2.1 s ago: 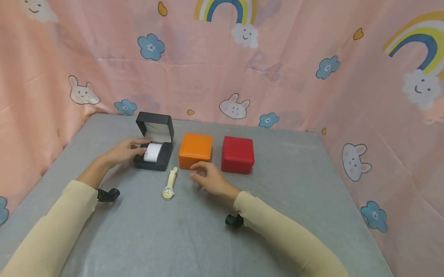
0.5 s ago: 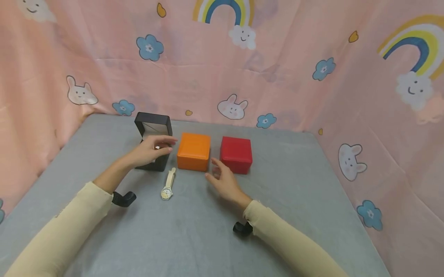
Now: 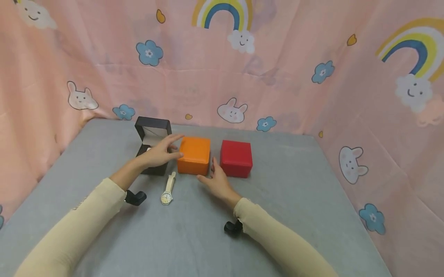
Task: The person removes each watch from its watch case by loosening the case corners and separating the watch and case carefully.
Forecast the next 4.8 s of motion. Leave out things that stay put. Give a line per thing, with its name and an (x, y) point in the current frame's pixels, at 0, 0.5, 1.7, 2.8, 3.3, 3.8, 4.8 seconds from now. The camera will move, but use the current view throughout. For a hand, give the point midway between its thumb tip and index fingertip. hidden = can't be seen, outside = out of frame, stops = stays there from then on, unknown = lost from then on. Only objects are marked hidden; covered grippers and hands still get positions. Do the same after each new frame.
left hand: (191, 144) (196, 148) (195, 152) (196, 150) (196, 148) (196, 147) (197, 143)

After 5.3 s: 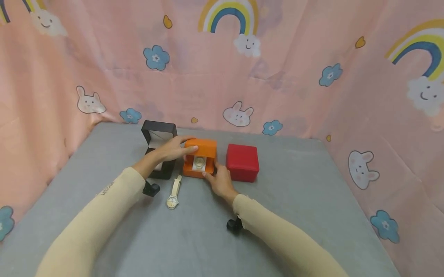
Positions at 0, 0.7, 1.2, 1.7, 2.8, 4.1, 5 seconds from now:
left hand: (204, 143) (205, 136) (205, 137) (202, 131) (197, 134) (203, 158) (205, 158)

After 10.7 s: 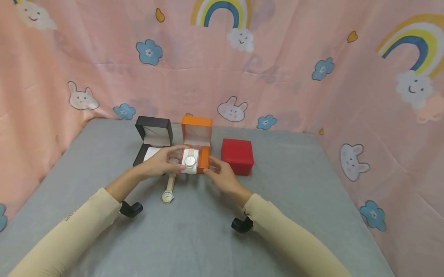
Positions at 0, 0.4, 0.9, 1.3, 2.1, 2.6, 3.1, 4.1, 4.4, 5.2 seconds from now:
cream strap wristwatch: (190, 161) (193, 166) (196, 171) (197, 173) (199, 170) (201, 168) (201, 166) (203, 167) (202, 168) (205, 166)
white watch cushion: (189, 162) (192, 166) (197, 171) (197, 173) (198, 170) (198, 168) (198, 167) (198, 168) (197, 169) (198, 166)
left hand: (194, 157) (196, 162) (200, 167) (201, 169) (201, 167) (201, 164) (201, 162) (201, 163) (200, 165) (202, 162)
right hand: (212, 162) (209, 164) (208, 165) (203, 168) (201, 169) (203, 165) (204, 163) stops

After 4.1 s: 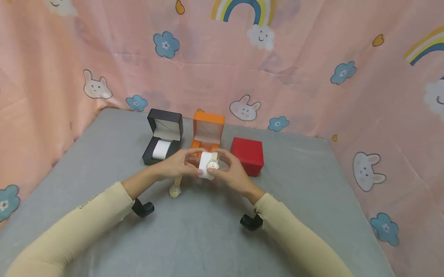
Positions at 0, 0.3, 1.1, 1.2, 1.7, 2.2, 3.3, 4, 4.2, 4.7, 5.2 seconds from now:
cream strap wristwatch: (213, 165) (212, 166) (215, 165) (215, 165) (216, 162) (219, 162) (222, 161) (221, 170) (224, 172) (221, 180) (219, 184)
white watch cushion: (207, 165) (206, 167) (208, 164) (207, 164) (206, 161) (211, 158) (209, 157) (203, 154) (202, 153) (203, 154) (204, 156)
left hand: (211, 161) (209, 163) (212, 160) (211, 160) (211, 156) (213, 154) (211, 152) (206, 148) stops
right hand: (216, 160) (216, 163) (218, 161) (217, 161) (220, 153) (226, 154) (224, 161) (226, 170) (229, 172) (227, 179) (225, 184)

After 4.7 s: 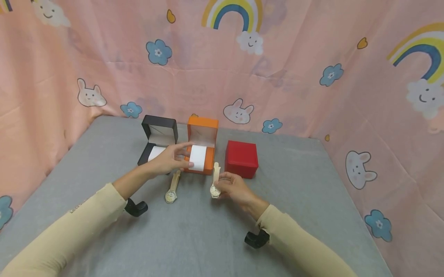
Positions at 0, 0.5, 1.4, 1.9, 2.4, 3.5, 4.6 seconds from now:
cream strap wristwatch: (216, 182) (214, 186) (211, 196) stops
white watch cushion: (198, 158) (199, 159) (199, 167) (199, 167) (200, 166) (198, 164) (200, 156)
left hand: (200, 153) (201, 154) (202, 162) (203, 163) (203, 161) (202, 159) (203, 152)
right hand: (221, 182) (219, 186) (218, 196) (217, 195) (218, 193) (217, 187) (222, 182)

